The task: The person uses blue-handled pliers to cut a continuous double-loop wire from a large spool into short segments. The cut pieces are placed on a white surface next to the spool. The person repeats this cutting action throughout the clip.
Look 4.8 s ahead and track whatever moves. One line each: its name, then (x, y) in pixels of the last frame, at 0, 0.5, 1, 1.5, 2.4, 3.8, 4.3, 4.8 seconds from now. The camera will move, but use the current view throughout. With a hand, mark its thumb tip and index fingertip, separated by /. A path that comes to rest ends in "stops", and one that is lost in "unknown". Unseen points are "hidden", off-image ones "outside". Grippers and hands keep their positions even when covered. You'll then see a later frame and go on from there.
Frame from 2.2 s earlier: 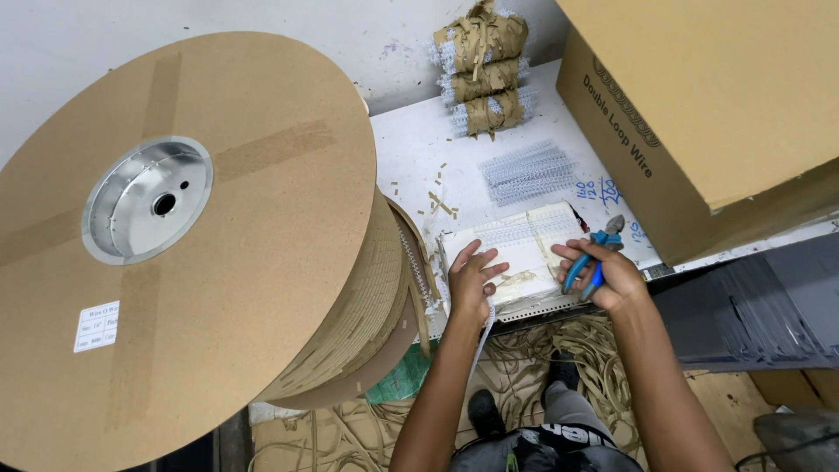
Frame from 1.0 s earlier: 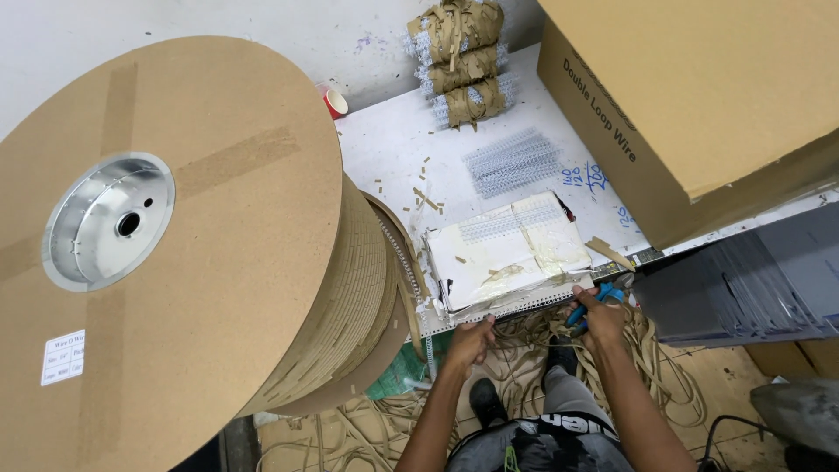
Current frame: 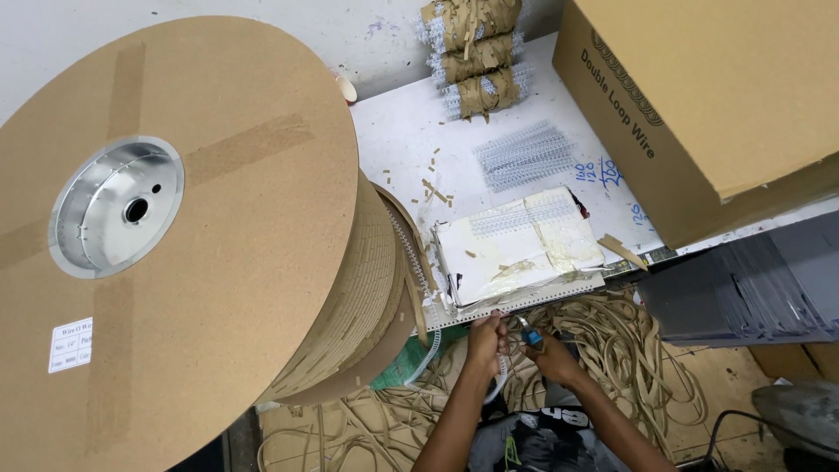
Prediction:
blue-handled pliers: (531, 336) (519, 328) (597, 302) (600, 298) (607, 232) (606, 295) stops
continuous double-loop wire strand: (499, 380) (504, 367) (515, 353) (513, 369) (492, 339) (497, 314) (513, 332) (499, 314)
short double-loop wire segment: hidden hidden (544, 300) (546, 301) (517, 221) hidden hidden hidden
left hand: (495, 313)/(505, 325) (502, 307)/(506, 322) (508, 309)/(512, 313) (507, 308)/(507, 313) (487, 242)/(491, 233) (494, 313)/(490, 334) stops
right hand: (518, 340)/(518, 337) (511, 342)/(519, 352) (578, 285)/(574, 303) (588, 280)/(585, 295) (586, 227)/(575, 229) (578, 287)/(593, 292) (577, 288)/(593, 292) (573, 287)/(583, 294)

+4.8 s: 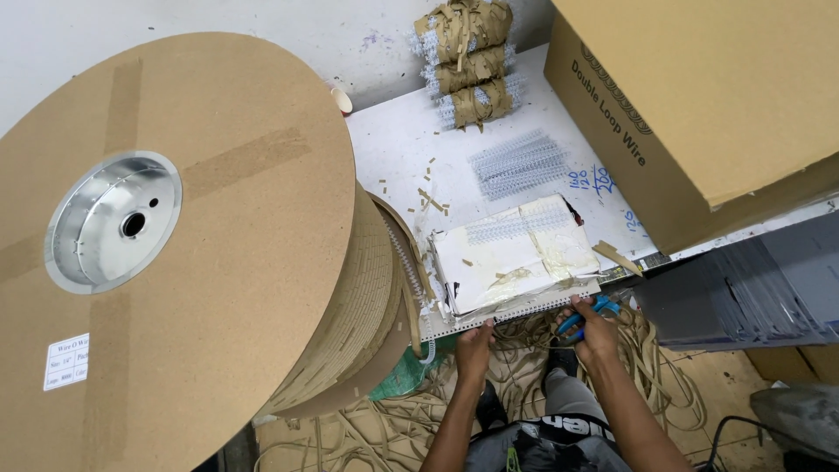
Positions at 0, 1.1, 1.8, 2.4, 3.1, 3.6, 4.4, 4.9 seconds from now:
blue-handled pliers: (599, 305) (536, 343) (614, 300) (594, 236) (599, 303) (593, 307) (519, 337) (546, 333)
continuous double-loop wire strand: (498, 323) (515, 373) (508, 380) (512, 317) (525, 339) (498, 352) (502, 381) (511, 390)
short double-loop wire segment: hidden hidden (551, 313) (514, 224) hidden hidden hidden hidden
left hand: (490, 319)/(493, 341) (511, 314)/(515, 317) (513, 324)/(516, 320) (484, 247)/(486, 235) (522, 356)/(515, 374) (497, 325)/(494, 348) (494, 327)/(500, 327) (504, 312)/(506, 329)
right hand: (571, 295)/(582, 302) (513, 347)/(530, 358) (588, 290)/(586, 296) (572, 233)/(561, 235) (571, 295)/(580, 304) (572, 300)/(573, 300) (520, 349)/(517, 333) (527, 331)/(537, 349)

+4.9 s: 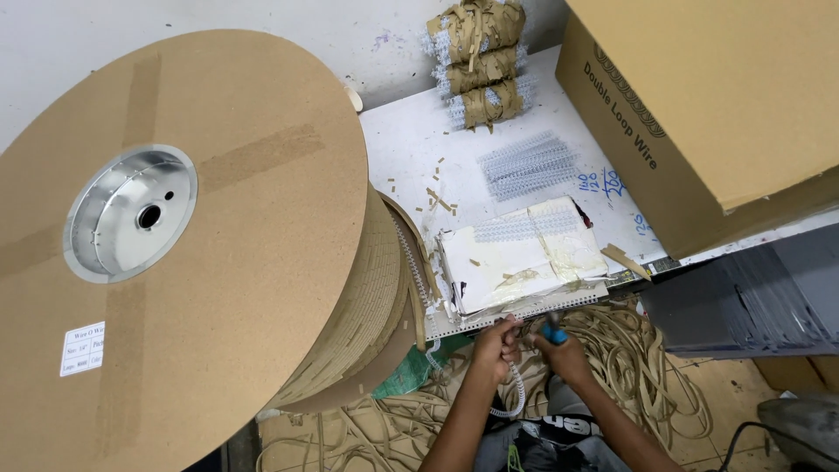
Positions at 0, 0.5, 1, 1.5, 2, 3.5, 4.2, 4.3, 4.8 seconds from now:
blue-handled pliers: (554, 334) (617, 304) (609, 235) (572, 262) (605, 300) (537, 340) (602, 305) (605, 307) (609, 257)
continuous double-loop wire strand: (518, 391) (534, 367) (482, 338) (509, 314) (526, 339) (520, 379) (528, 381) (524, 373) (528, 368)
short double-loop wire segment: hidden (554, 311) (522, 220) hidden hidden hidden hidden hidden hidden
short double-loop wire segment: hidden hidden hidden hidden hidden hidden (547, 305) (548, 309) (520, 238)
left hand: (513, 313)/(514, 330) (514, 323)/(517, 323) (481, 244)/(476, 231) (501, 255)/(508, 255) (532, 356)/(531, 369) (511, 313)/(515, 331) (509, 313)/(510, 319) (509, 316)/(510, 320) (483, 266)/(474, 251)
right hand: (535, 332)/(545, 350) (594, 296)/(594, 305) (584, 235)/(573, 240) (546, 282)/(544, 273) (573, 296)/(579, 300) (519, 342)/(530, 361) (589, 287)/(584, 303) (584, 292)/(582, 304) (586, 256)/(575, 255)

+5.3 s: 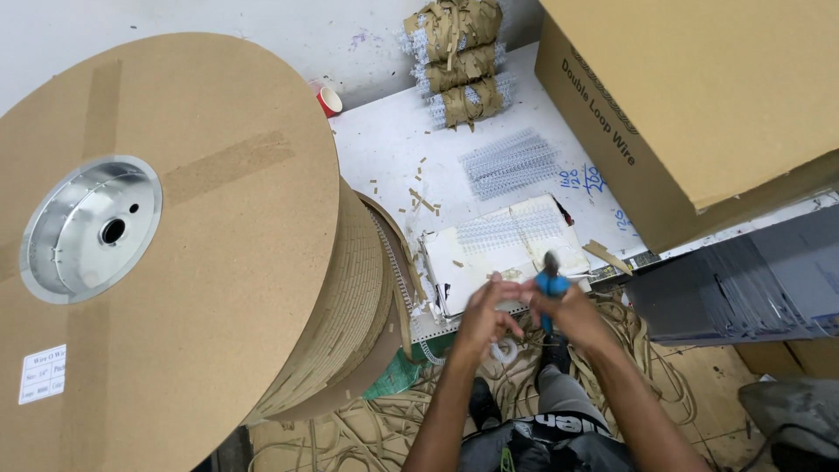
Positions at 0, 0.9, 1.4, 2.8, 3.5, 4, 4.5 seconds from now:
blue-handled pliers: (551, 282) (596, 302) (523, 337) (595, 301) (588, 244) (544, 327) (597, 299)
continuous double-loop wire strand: (505, 351) (478, 382) (487, 382) (514, 382) (501, 340) (497, 392) (502, 328)
short double-loop wire segment: hidden hidden hidden (539, 309) (510, 235) hidden hidden
left hand: (499, 274)/(515, 284) (486, 320)/(490, 337) (485, 320)/(497, 330) (500, 316)/(501, 321) (474, 258)/(474, 242) (525, 297)/(541, 328) (506, 344)/(499, 351)
right hand: (527, 298)/(527, 295) (567, 293)/(572, 298) (511, 342)/(515, 349) (576, 289)/(575, 301) (567, 245)/(561, 245) (519, 336)/(521, 340) (570, 293)/(582, 297)

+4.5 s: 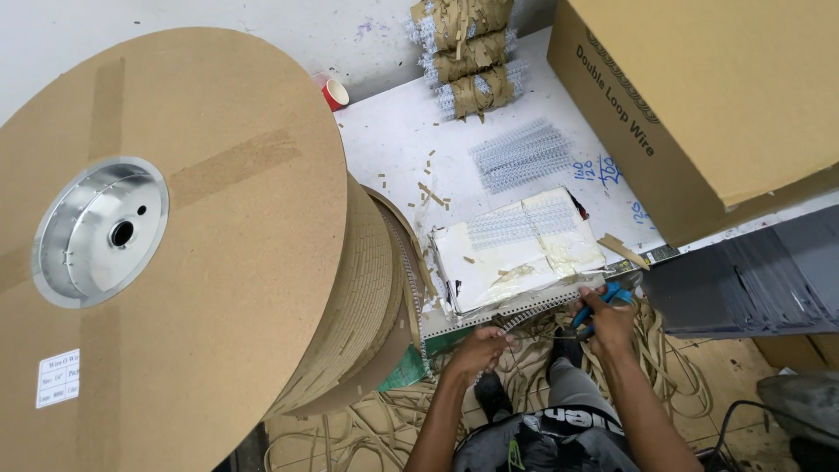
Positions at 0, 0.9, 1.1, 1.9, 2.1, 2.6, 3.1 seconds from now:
blue-handled pliers: (610, 294) (520, 336) (514, 331) (600, 292) (606, 295) (601, 248) (560, 344)
continuous double-loop wire strand: (511, 324) (494, 369) (495, 368) (508, 350) (506, 365) (476, 337) (416, 369)
short double-loop wire segment: hidden hidden hidden (543, 297) (548, 306) (521, 239) (521, 239)
left hand: (516, 340)/(509, 347) (495, 321)/(504, 328) (497, 316)/(507, 327) (505, 307)/(505, 310) (509, 318)/(513, 320) (477, 258)/(470, 238) (452, 408)/(445, 388)
right hand: (581, 287)/(594, 292) (519, 348)/(519, 331) (508, 342)/(509, 338) (581, 277)/(578, 292) (583, 286)/(583, 292) (577, 248)/(570, 246) (543, 347)/(531, 348)

